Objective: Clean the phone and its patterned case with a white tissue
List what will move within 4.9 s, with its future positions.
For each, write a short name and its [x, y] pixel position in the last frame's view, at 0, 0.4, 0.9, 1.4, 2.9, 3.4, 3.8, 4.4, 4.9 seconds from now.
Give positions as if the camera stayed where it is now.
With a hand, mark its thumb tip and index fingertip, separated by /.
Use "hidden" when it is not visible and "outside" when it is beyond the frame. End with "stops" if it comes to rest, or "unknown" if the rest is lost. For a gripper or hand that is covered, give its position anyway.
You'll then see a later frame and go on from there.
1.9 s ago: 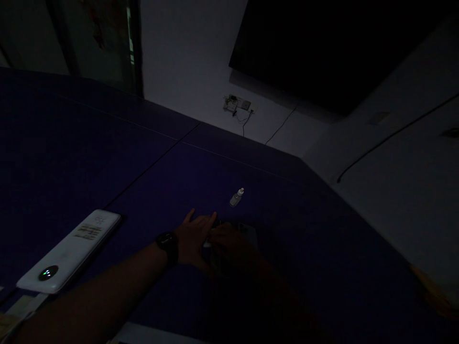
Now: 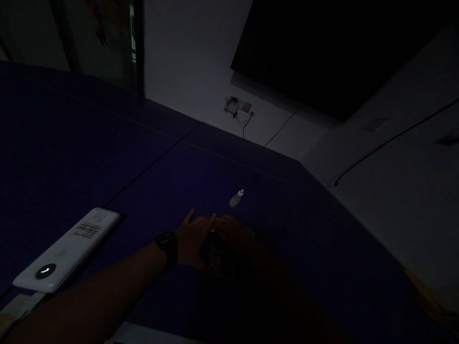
white tissue: [214, 230] [212, 232] [217, 227] [217, 224] [217, 240] [212, 241] [220, 245] [218, 254] [211, 248]
right hand: [217, 228]/[210, 229] [216, 230]/[209, 230] [220, 231]/[213, 233] [221, 231]/[215, 232] [220, 246]/[214, 248] [218, 251]/[211, 251] [226, 251]/[220, 252] [220, 261]/[214, 263] [218, 259]/[211, 259]

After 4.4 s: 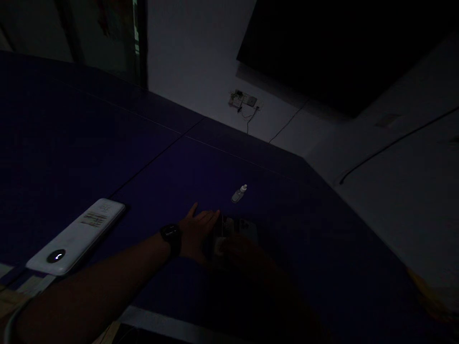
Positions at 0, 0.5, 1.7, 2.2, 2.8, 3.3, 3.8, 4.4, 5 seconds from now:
white tissue: [219, 247] [213, 241] [223, 257] [228, 266] [229, 238] [223, 241] [225, 244] [229, 226] [225, 217]
right hand: [222, 253]/[215, 255] [220, 251]/[213, 251] [229, 266]/[223, 269] [233, 276]/[224, 275] [237, 246]/[228, 246] [230, 248]/[223, 249] [230, 251]/[223, 252] [231, 233]/[225, 235] [228, 222]/[223, 223]

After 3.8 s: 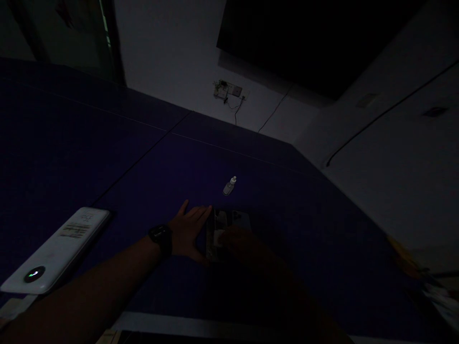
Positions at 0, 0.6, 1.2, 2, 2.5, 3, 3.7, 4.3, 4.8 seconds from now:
white tissue: [219, 238] [222, 220] [218, 211] [241, 209] [266, 213] [265, 217] [264, 217] [265, 218] [267, 215]
patterned phone case: [218, 237] [219, 237] [219, 237] [218, 237] [207, 231] [206, 233] [212, 213] [204, 213] [200, 219]
left hand: [208, 265]/[215, 209] [209, 263]/[214, 209] [209, 261]/[214, 208] [205, 264]/[213, 208] [187, 262]/[204, 204] [201, 230]/[220, 214] [209, 231]/[203, 209] [223, 220]/[192, 209] [259, 236]/[238, 212]
right hand: [224, 244]/[218, 245] [224, 226]/[219, 228] [222, 216]/[216, 218] [245, 216]/[239, 216] [268, 212]/[263, 212] [266, 213]/[260, 213] [265, 213]/[259, 214] [265, 213]/[259, 213] [270, 209]/[262, 208]

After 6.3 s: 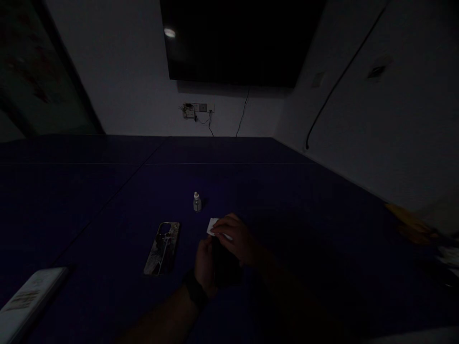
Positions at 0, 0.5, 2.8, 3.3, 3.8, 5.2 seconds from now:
white tissue: [214, 227] [215, 234] [216, 221] [213, 231] [220, 227] [227, 228]
right hand: [217, 233]/[210, 235] [217, 239]/[210, 240] [221, 227]/[212, 226] [217, 237]/[210, 238] [220, 231]/[214, 233] [227, 235]/[220, 233]

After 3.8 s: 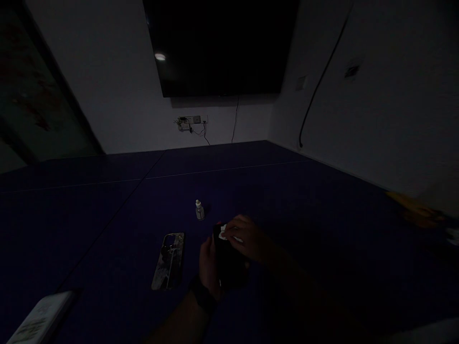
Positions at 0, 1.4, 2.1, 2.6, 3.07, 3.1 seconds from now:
white tissue: [224, 232] [231, 233] [229, 228] stops
right hand: [224, 236]/[218, 239] [232, 239]/[225, 238] [232, 232]/[225, 232] stops

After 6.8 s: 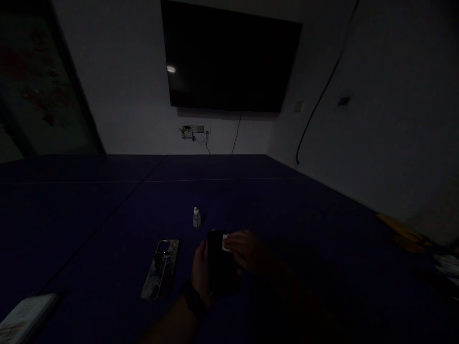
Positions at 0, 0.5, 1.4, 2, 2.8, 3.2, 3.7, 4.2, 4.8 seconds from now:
white tissue: [226, 242] [219, 249] [218, 250] [220, 237] [217, 238] [220, 239] [216, 245] [230, 242] [218, 242]
blue-gray smartphone: [222, 263] [223, 264] [222, 263] [224, 264] [226, 270] [227, 271] [226, 267] [220, 260] [223, 263]
left hand: [208, 240]/[219, 233] [208, 240]/[219, 232] [208, 241]/[218, 233] [209, 239]/[222, 233] [210, 241]/[227, 238] [211, 241]/[230, 240] [205, 240]/[221, 235] [202, 237]/[212, 230] [204, 238]/[216, 230]
right hand: [231, 252]/[220, 251] [227, 256]/[217, 255] [226, 258]/[215, 257] [228, 248]/[217, 245] [223, 247]/[213, 245] [227, 249]/[215, 246] [223, 254]/[211, 250] [236, 250]/[226, 247] [225, 249]/[217, 248]

